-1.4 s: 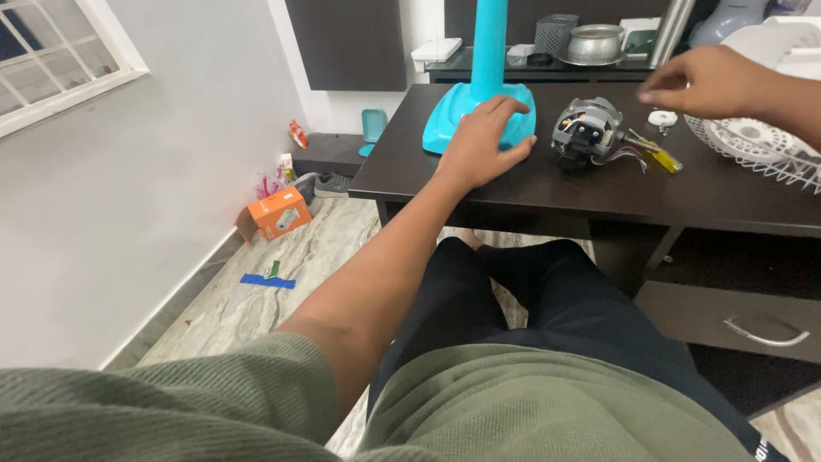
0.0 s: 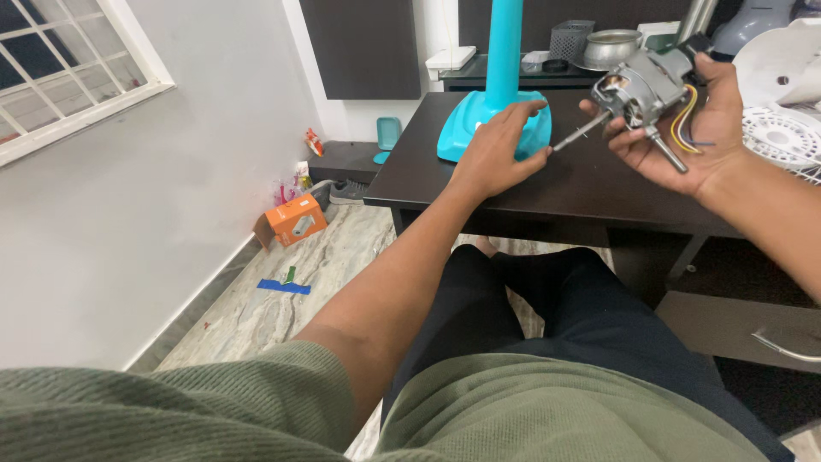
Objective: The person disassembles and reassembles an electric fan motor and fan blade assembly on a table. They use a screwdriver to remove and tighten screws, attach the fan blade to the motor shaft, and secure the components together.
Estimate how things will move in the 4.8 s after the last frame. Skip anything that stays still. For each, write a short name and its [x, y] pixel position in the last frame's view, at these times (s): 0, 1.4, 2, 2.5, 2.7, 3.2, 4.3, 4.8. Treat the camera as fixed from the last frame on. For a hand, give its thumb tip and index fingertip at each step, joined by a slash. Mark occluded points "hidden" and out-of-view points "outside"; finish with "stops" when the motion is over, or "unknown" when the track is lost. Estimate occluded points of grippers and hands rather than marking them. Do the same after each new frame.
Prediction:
metal fan motor with shaft and wires: [645, 87] [636, 110] [640, 123] [603, 106] [598, 110] [592, 112] stops
round white slotted motor cover: [777, 135] [777, 135] [777, 135] [777, 135] [777, 135] [762, 124] outside outside
left hand: [547, 153]/[540, 103] [627, 162]/[643, 60] [638, 180]/[672, 66] [638, 140]/[592, 81] [633, 134]/[594, 94] [626, 119]/[587, 98] [627, 121]/[583, 101] [625, 128]/[582, 104]
right hand: [704, 57]/[615, 78] [665, 101]/[621, 125] [660, 95]/[633, 132] [715, 80]/[699, 102] [774, 102]/[796, 92] [748, 158]/[756, 104] outside [703, 17]/outside

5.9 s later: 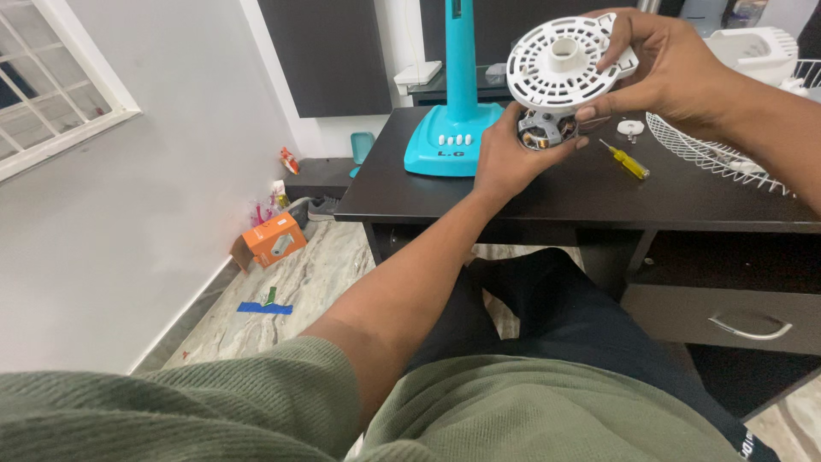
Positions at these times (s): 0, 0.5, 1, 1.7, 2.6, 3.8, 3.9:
round white slotted motor cover: [566, 62] [566, 92] [559, 125] [568, 123] [562, 120] [559, 115] [560, 113]
left hand: [582, 146]/[543, 109] [579, 148]/[542, 105] [579, 158]/[525, 89] [580, 157]/[522, 78] [581, 155]/[521, 75] [573, 148]/[517, 69] [573, 147]/[518, 67]
right hand: [591, 111]/[603, 72] [593, 140]/[603, 101] [585, 146]/[601, 113] [572, 134]/[575, 104] [565, 133]/[570, 99] [564, 132]/[586, 98] [565, 131]/[587, 99]

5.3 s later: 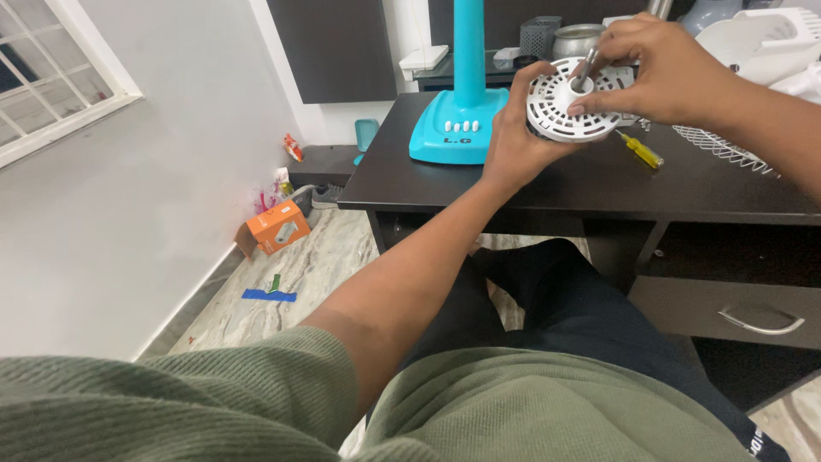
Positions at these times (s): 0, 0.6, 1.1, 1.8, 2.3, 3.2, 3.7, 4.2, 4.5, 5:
round white slotted motor cover: [576, 100] [576, 98] [573, 98] [577, 94] [575, 91] [553, 86] stops
left hand: [591, 141]/[553, 69] [590, 139]/[550, 68] [592, 139]/[547, 65] [589, 133]/[546, 58] [587, 133]/[549, 62] [574, 116]/[515, 55] [573, 121]/[507, 59] [575, 113]/[504, 57] stops
right hand: [578, 119]/[591, 79] [576, 118]/[584, 80] [587, 122]/[592, 63] [589, 144]/[577, 66] [598, 137]/[591, 45] [667, 117]/[666, 87] [644, 124]/[642, 124] [670, 43]/[665, 44] [732, 107]/[730, 94] [661, 96]/[661, 88]

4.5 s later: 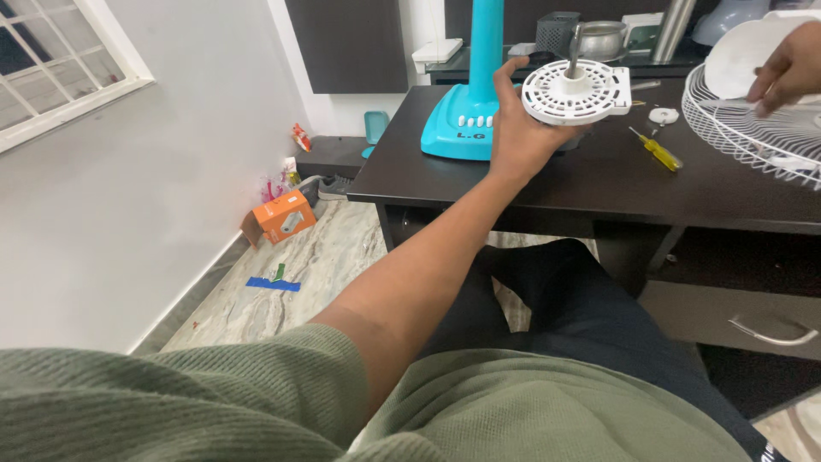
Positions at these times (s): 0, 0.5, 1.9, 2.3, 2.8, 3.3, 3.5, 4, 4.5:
metal fan motor with shaft and wires: [571, 133] [569, 133] [563, 127] [571, 108] [567, 105] [567, 107] [571, 105] [587, 107] [609, 102]
round white slotted motor cover: [573, 92] [572, 90] [584, 83] outside [792, 101] [786, 133] stops
left hand: [592, 120]/[522, 58] [591, 120]/[519, 60] [595, 121]/[521, 60] [600, 115]/[520, 60] [596, 106]/[518, 61] [579, 88]/[528, 70] [559, 78]/[533, 74] [538, 81]/[542, 82] [575, 100]/[569, 81]
right hand: [754, 114]/[753, 100] [681, 100]/[682, 92] [592, 140]/[576, 49] [666, 24]/outside [774, 144]/[801, 82] [708, 106]/[723, 44] [600, 163]/[655, 36] [609, 118]/[613, 97] [654, 81]/[616, 103]

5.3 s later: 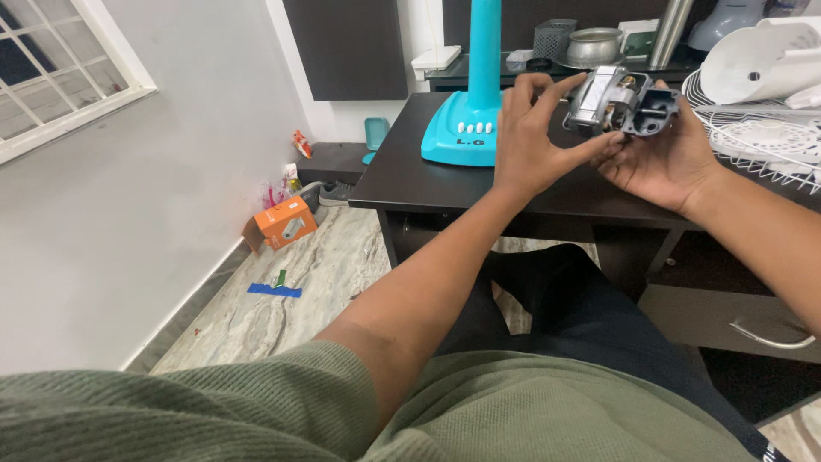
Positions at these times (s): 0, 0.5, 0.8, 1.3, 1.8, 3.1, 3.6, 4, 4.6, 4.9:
metal fan motor with shaft and wires: [612, 103] [615, 126] [591, 115] [566, 101] [565, 97] [576, 88] [555, 102] [564, 115] [578, 123] [586, 124]
small white plastic disc: [665, 117] [665, 117] [665, 117] [665, 117] [633, 117] [643, 110] [667, 106] [665, 104] [668, 34] [662, 57]
left hand: [615, 144]/[583, 79] [621, 168]/[607, 88] [613, 153]/[579, 78] [599, 134]/[550, 72] [597, 131]/[545, 63] [612, 116]/[557, 72] [506, 78]/[572, 90] [528, 81]/[590, 112] [544, 85]/[615, 113] [557, 90]/[607, 109]
right hand: [663, 81]/[610, 111] [653, 84]/[601, 114] [649, 79]/[623, 122] [685, 108]/[677, 102] [643, 127]/[653, 113] [645, 121]/[633, 119] [661, 112]/[643, 110] [662, 111]/[649, 112] [664, 44]/[659, 39] [656, 69]/[656, 66]

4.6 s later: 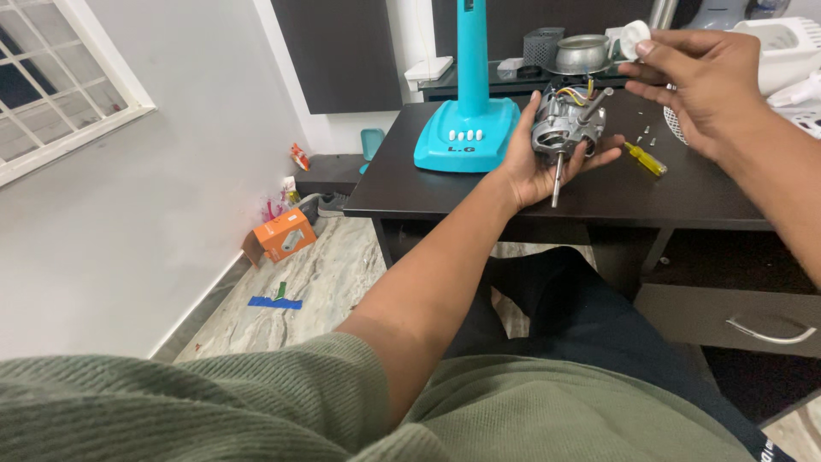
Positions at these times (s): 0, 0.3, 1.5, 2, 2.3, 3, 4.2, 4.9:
metal fan motor with shaft and wires: [567, 124] [576, 125] [584, 124] [578, 137] [577, 138] [580, 143] [572, 143] [571, 138]
small white plastic disc: [634, 40] [635, 62] outside [578, 108] [565, 127] [566, 136] [565, 144] [570, 116]
left hand: [532, 88]/[603, 113] [545, 93]/[596, 109] [596, 147]/[553, 111] [594, 149]/[541, 123] [599, 159]/[541, 128] [594, 161]/[541, 129] [598, 164]/[543, 131] [596, 164]/[552, 119]
right hand: [647, 45]/[642, 39] [640, 69]/[641, 66] [588, 7]/outside [586, 129]/[581, 105] [573, 149]/[569, 124] [581, 149]/[569, 131] [578, 143]/[570, 135] [578, 127]/[575, 109]

